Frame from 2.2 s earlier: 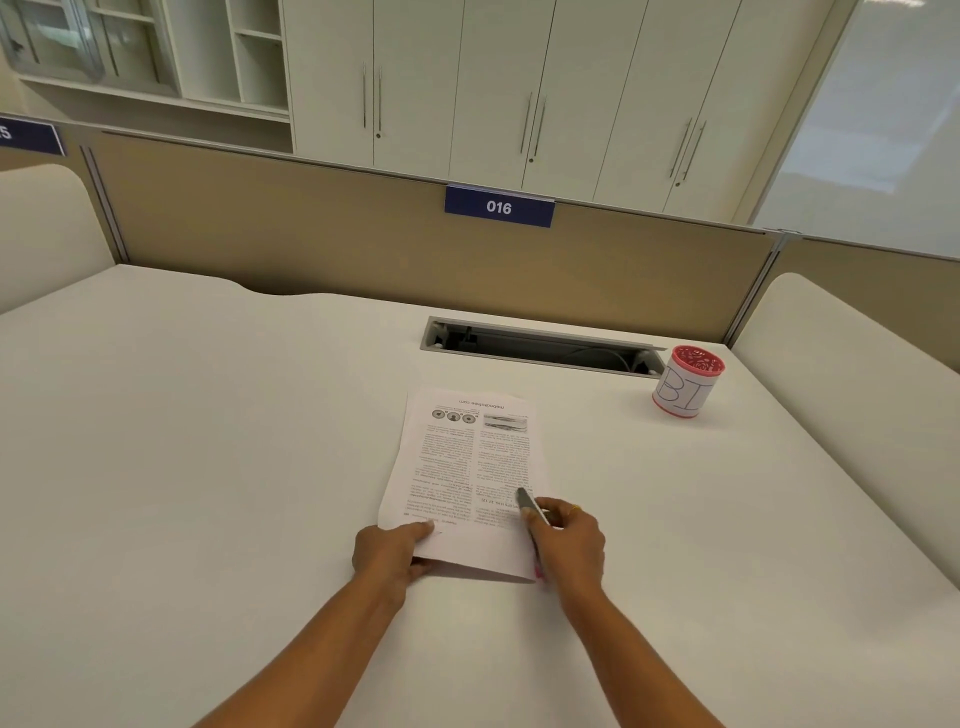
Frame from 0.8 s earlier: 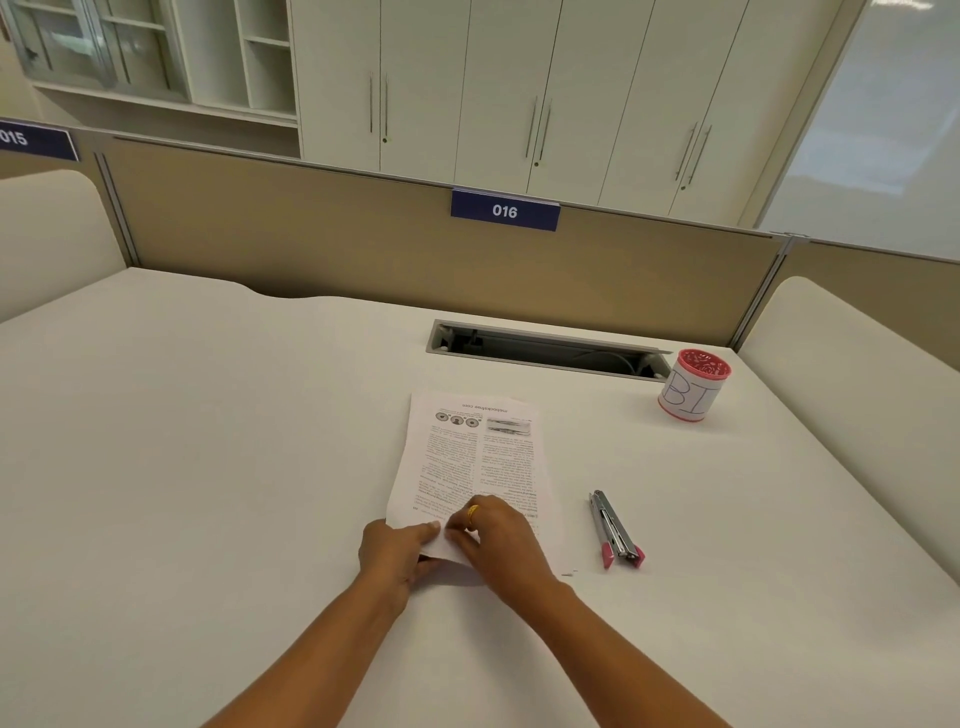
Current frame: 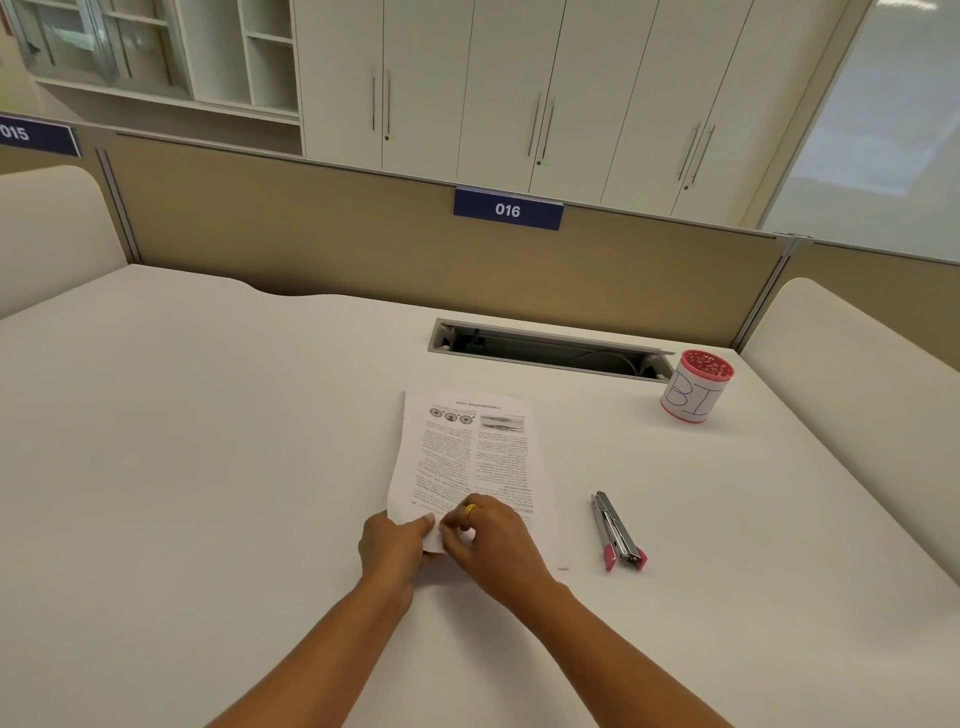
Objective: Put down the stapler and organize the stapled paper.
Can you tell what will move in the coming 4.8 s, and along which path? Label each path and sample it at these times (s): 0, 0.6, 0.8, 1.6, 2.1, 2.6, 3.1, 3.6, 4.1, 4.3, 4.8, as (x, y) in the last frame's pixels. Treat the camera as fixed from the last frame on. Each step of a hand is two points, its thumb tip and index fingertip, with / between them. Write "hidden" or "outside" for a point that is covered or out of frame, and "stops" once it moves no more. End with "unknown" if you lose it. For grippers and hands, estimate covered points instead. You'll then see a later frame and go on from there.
stack of printed paper sheets: (468, 473) (452, 461) (453, 462) (456, 475) (464, 477) stops
left hand: (432, 520)/(418, 511) (435, 511)/(426, 496) (433, 482)/(450, 496) (437, 549)/(428, 521) (418, 492)/(390, 461) (471, 497)/(467, 501) (457, 496)/(459, 501) (460, 500)/(468, 507) (459, 498)/(470, 505) (462, 501)/(472, 510) (498, 478)/(499, 490)
right hand: (441, 517)/(439, 512) (460, 507)/(460, 513) (472, 503)/(468, 503) (495, 516)/(488, 518) (498, 507)/(494, 511) (480, 501)/(472, 511) (486, 494)/(479, 501) (470, 501)/(472, 509) (484, 501)/(479, 512) (491, 498)/(486, 510) (536, 485)/(529, 490)

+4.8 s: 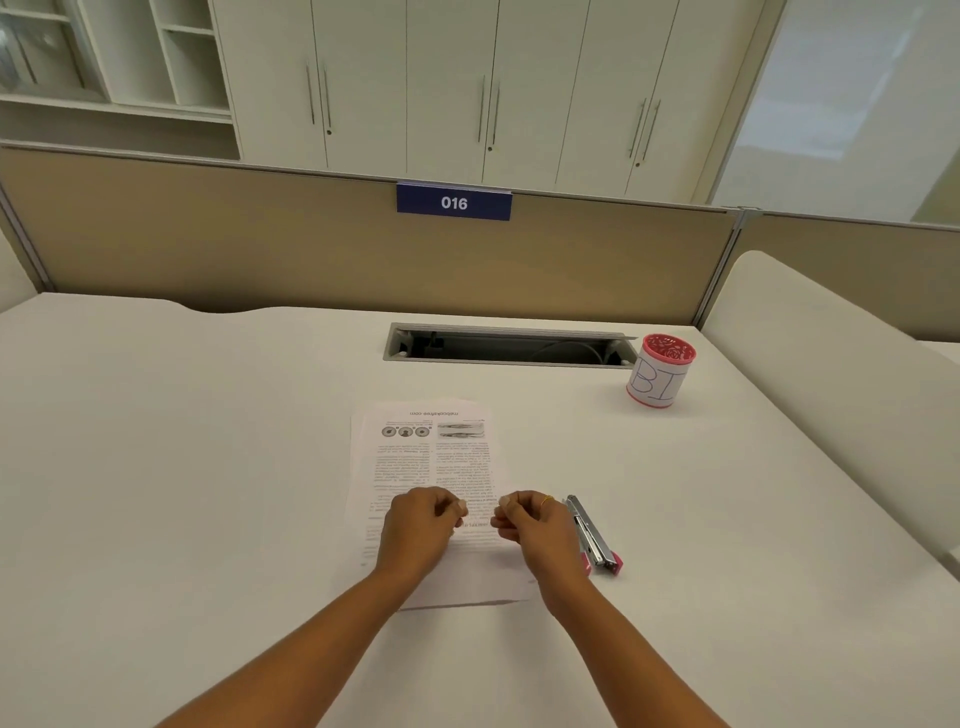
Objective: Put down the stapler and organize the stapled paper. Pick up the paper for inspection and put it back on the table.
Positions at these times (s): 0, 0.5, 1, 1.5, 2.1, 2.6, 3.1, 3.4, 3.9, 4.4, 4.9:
stack of printed paper sheets: (430, 495) (430, 495) (430, 495) (430, 495) (430, 495) (430, 495) (430, 495) (430, 495) (434, 506) (400, 544) (375, 547)
left hand: (462, 496)/(465, 508) (500, 448)/(499, 462) (536, 419)/(525, 400) (530, 426)/(520, 402) (521, 422)/(520, 408) (427, 454)/(422, 441) (352, 522)/(344, 493) (367, 520)/(339, 498) (381, 518)/(372, 524) (330, 497)/(342, 475) (367, 457)/(387, 455)
right hand: (502, 499)/(494, 506) (555, 460)/(550, 463) (678, 331)/(677, 337) (663, 353)/(673, 346) (590, 342)/(593, 347) (488, 492)/(502, 464) (482, 517)/(526, 476) (486, 525)/(527, 491) (485, 537)/(524, 499) (480, 530)/(491, 520) (460, 494)/(467, 449)

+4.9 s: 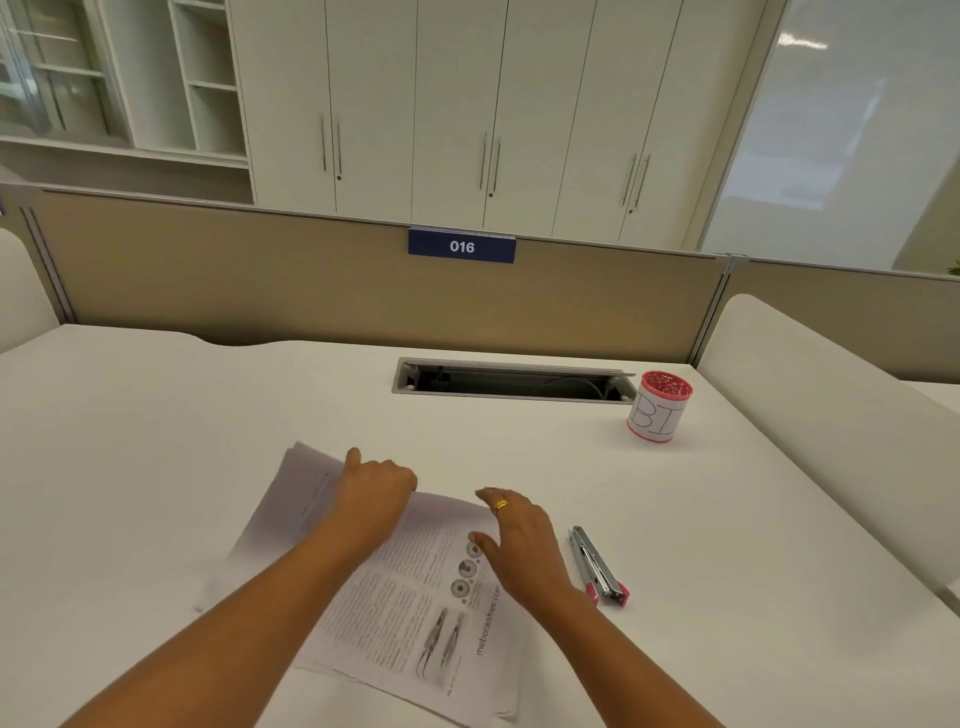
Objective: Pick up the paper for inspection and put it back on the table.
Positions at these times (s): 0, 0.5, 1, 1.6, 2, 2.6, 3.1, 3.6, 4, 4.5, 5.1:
stack of printed paper sheets: (382, 578) (437, 554) (460, 499) (476, 433) (479, 447) (477, 440) (473, 439) (479, 439) (473, 441) (446, 435) (451, 463)
left hand: (380, 485)/(399, 484) (462, 462)/(482, 446) (416, 477)/(379, 467) (427, 446)/(432, 428) (444, 429)/(443, 408) (442, 430)/(441, 414) (440, 438)/(437, 431) (438, 454)/(444, 450) (434, 467)/(440, 461) (432, 471)/(433, 452) (374, 458)/(374, 440)
right hand: (470, 522)/(477, 479) (512, 512)/(499, 524) (533, 530)/(518, 533) (532, 454)/(531, 438) (527, 434)/(535, 419) (519, 439)/(525, 430) (513, 450)/(517, 442) (519, 467)/(522, 461) (519, 468)/(523, 462) (526, 499)/(571, 508) (549, 529)/(544, 507)

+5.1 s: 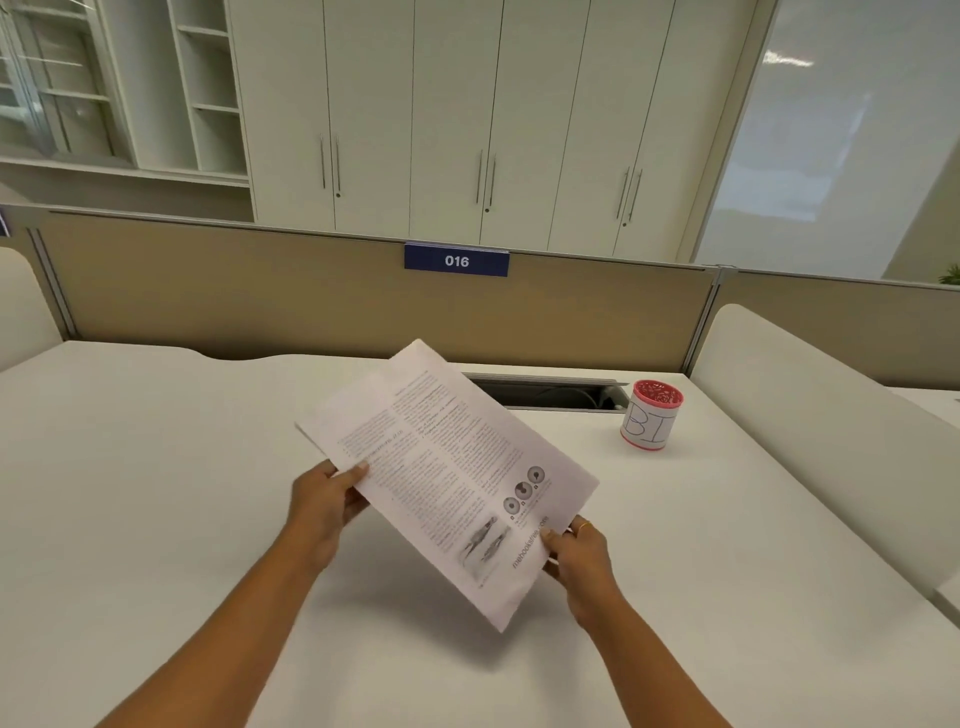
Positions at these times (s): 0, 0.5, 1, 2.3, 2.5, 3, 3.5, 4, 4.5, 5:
stack of printed paper sheets: (447, 473) (456, 498) (425, 485) (418, 494) (414, 495) (416, 499) (418, 498) stops
pink and silver stapler: (583, 580) (583, 580) (583, 580) (583, 580) (583, 580) (559, 593) (532, 586) (489, 592) (474, 585) (469, 615)
left hand: (369, 467)/(370, 450) (332, 527)/(325, 523) (377, 534)/(368, 534) (409, 571)/(402, 572) (410, 570)/(403, 576) (415, 571)/(409, 578) (420, 569)/(414, 577) (430, 557)/(423, 566) (433, 558)/(422, 563) (431, 548)/(421, 555)
right hand: (541, 536)/(536, 514) (573, 491)/(571, 487) (470, 543)/(464, 555) (505, 537)/(498, 531) (582, 541)/(547, 527) (585, 562)/(563, 546) (535, 585)/(551, 568) (473, 555)/(475, 561) (450, 565)/(464, 564) (488, 528)/(456, 571)

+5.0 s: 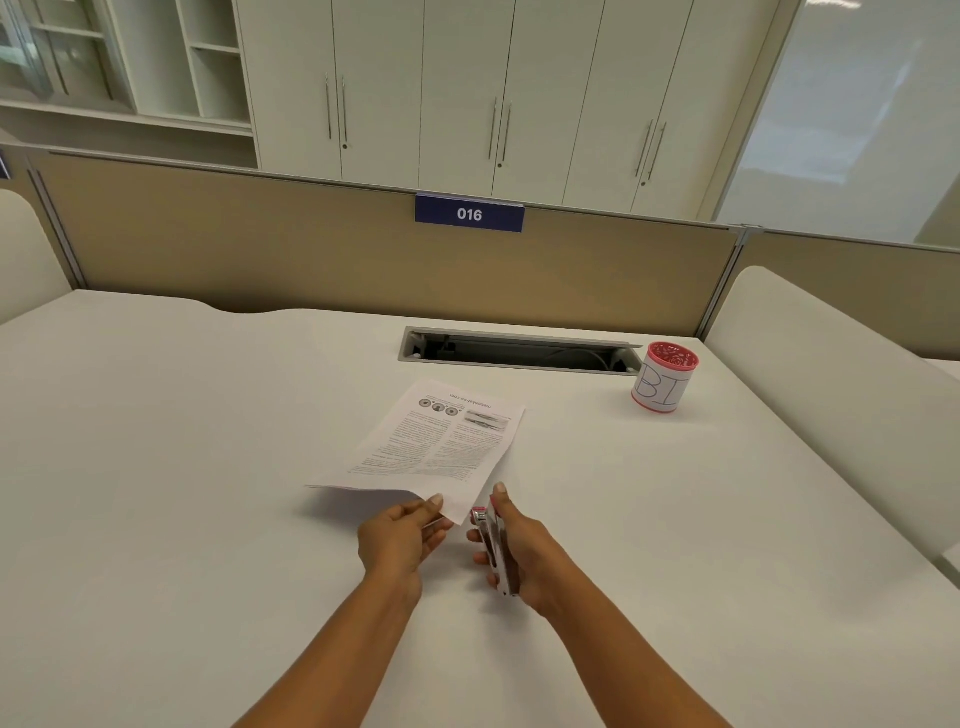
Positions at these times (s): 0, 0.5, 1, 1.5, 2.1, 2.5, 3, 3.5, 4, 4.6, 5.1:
pink and silver stapler: (495, 548) (475, 542) (470, 547) (472, 549) (473, 549) (474, 547) (476, 545) (479, 544) (480, 548) (478, 547) (481, 539)
left hand: (442, 498)/(432, 504) (446, 502)/(440, 507) (447, 507)/(443, 511) (446, 508)/(442, 514) (445, 507)/(443, 512) (444, 494)/(447, 512) (485, 483)/(479, 511) (480, 485)/(471, 506) (478, 485)/(470, 507) (463, 467)/(469, 500) (448, 485)/(459, 490)
right hand: (498, 481)/(466, 521) (463, 477)/(450, 513) (453, 483)/(447, 526) (450, 489)/(445, 530) (449, 490)/(447, 526) (451, 486)/(451, 525) (449, 481)/(448, 520) (446, 481)/(443, 518) (447, 484)/(448, 519) (450, 484)/(453, 519) (451, 483)/(448, 510)

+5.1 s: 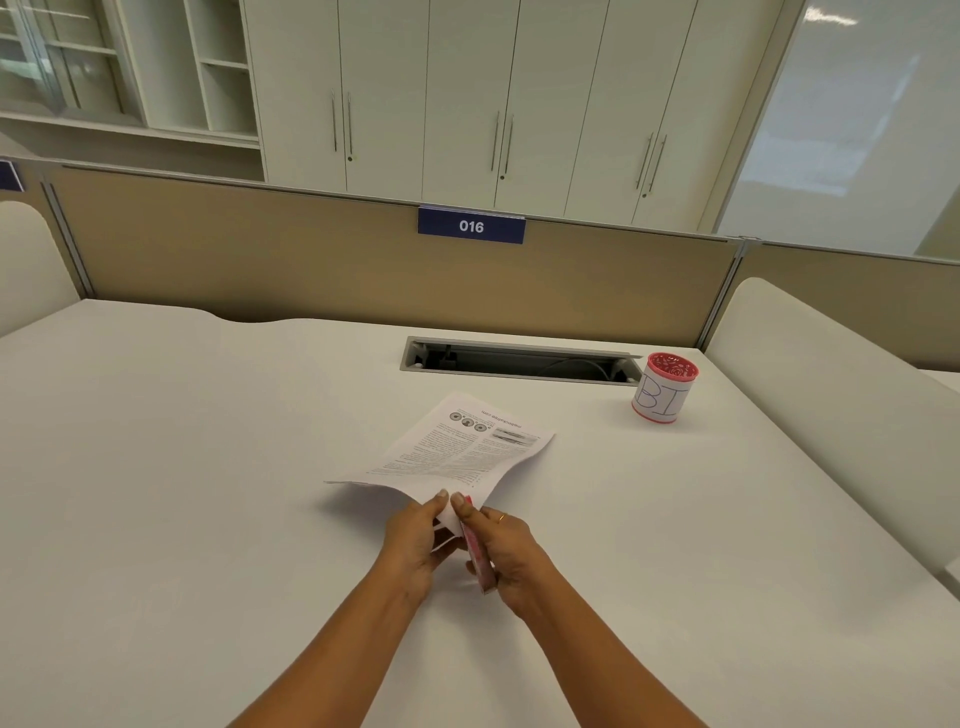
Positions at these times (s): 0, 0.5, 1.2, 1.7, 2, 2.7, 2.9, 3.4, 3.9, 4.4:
stack of printed paper sheets: (450, 456) (448, 457) (447, 458) (450, 456) (456, 457) (443, 458) (447, 438) (455, 462) (466, 500) (469, 519)
pink and silver stapler: (477, 546) (506, 539) (578, 502) (598, 518) stops
left hand: (448, 494)/(459, 499) (444, 513)/(441, 499) (437, 515)/(428, 511) (435, 490)/(425, 487) (436, 460)/(432, 458) (431, 459)/(424, 436) (402, 460)/(411, 437) (371, 439)/(387, 426) (405, 482)/(413, 449) (398, 520)/(409, 490)
right hand: (451, 492)/(448, 519) (505, 482)/(484, 519) (585, 520)/(591, 492) (542, 502)/(554, 460) (513, 479)/(508, 467) (438, 478)/(419, 464) (452, 483)/(430, 464) (517, 469)/(536, 439) (539, 508)/(539, 478) (538, 523)/(549, 492)

